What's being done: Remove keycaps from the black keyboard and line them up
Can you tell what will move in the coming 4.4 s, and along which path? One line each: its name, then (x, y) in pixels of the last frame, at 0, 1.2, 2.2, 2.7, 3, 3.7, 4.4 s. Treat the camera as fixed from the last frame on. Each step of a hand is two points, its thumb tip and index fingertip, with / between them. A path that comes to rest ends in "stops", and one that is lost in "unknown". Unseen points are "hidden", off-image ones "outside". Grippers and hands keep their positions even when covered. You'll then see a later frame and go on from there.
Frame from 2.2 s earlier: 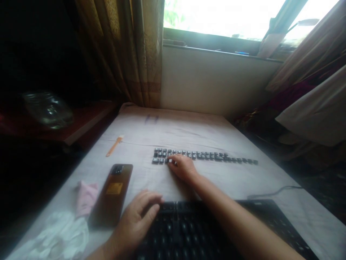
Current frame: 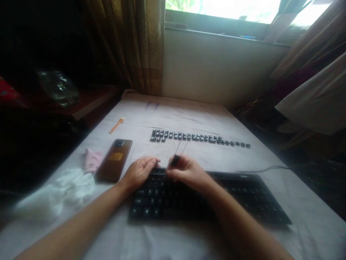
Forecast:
black keycap: hidden hidden hidden hidden hidden (163, 165) (166, 148)
wire keycap puller with black handle: (175, 160) (168, 179) (181, 165) (180, 167) (180, 172) hidden hidden
left hand: (155, 161)/(160, 163) (151, 158)/(155, 163) (164, 179)/(163, 169) (162, 176)/(164, 172) (158, 172)/(161, 165) (158, 170)/(163, 164) (156, 167)/(157, 152)
right hand: (166, 174)/(169, 168) (164, 180)/(161, 185) (173, 169)/(172, 168) (172, 167)/(170, 168) (179, 168)/(171, 165) (178, 171)/(171, 171) (169, 154)/(167, 151)

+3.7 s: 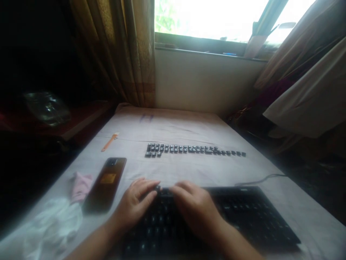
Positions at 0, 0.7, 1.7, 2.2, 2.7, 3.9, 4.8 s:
black keycap: (159, 188) (162, 167) (164, 154) stops
wire keycap puller with black handle: hidden hidden (177, 209) (177, 209) (177, 209) hidden (180, 192)
left hand: (154, 192)/(159, 184) (152, 188)/(153, 171) (150, 186)/(154, 177) (150, 186)/(154, 176) (150, 187)/(154, 177) stops
right hand: (176, 193)/(168, 192) (166, 172)/(163, 169) (166, 156)/(165, 152) (166, 157)/(165, 153) (167, 157)/(165, 153) (180, 197)/(179, 200) (171, 202)/(170, 202)

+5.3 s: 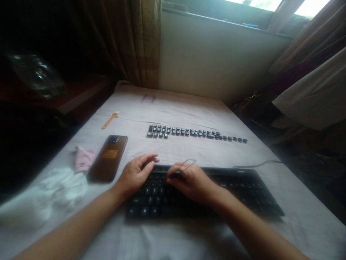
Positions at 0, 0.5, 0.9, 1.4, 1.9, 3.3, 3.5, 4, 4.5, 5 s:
black keycap: hidden hidden hidden hidden hidden (163, 167) (161, 167) (173, 136) (171, 136) (170, 136)
wire keycap puller with black handle: (178, 173) (179, 174) (186, 166) (183, 171) (189, 178) hidden hidden (184, 183) stops
left hand: (153, 164)/(157, 157) (153, 164)/(158, 157) (157, 170)/(160, 161) (164, 179)/(166, 176) (157, 170)/(160, 161) (161, 172)/(164, 166) (160, 172)/(165, 164) (156, 166)/(159, 158) stops
right hand: (169, 180)/(167, 182) (170, 179)/(168, 181) (176, 169)/(174, 172) (173, 173)/(170, 174) (186, 172)/(177, 168) (164, 170)/(163, 167) (163, 170)/(161, 167) (177, 140)/(175, 138) (173, 137)/(172, 136) (173, 138)/(172, 136)

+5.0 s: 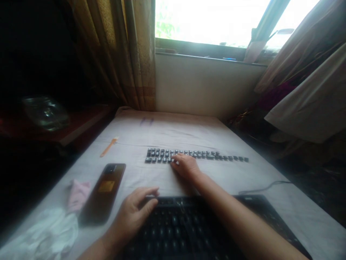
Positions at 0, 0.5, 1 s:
right hand: (173, 162)/(171, 160) (179, 172)/(175, 173) (190, 218)/(180, 213)

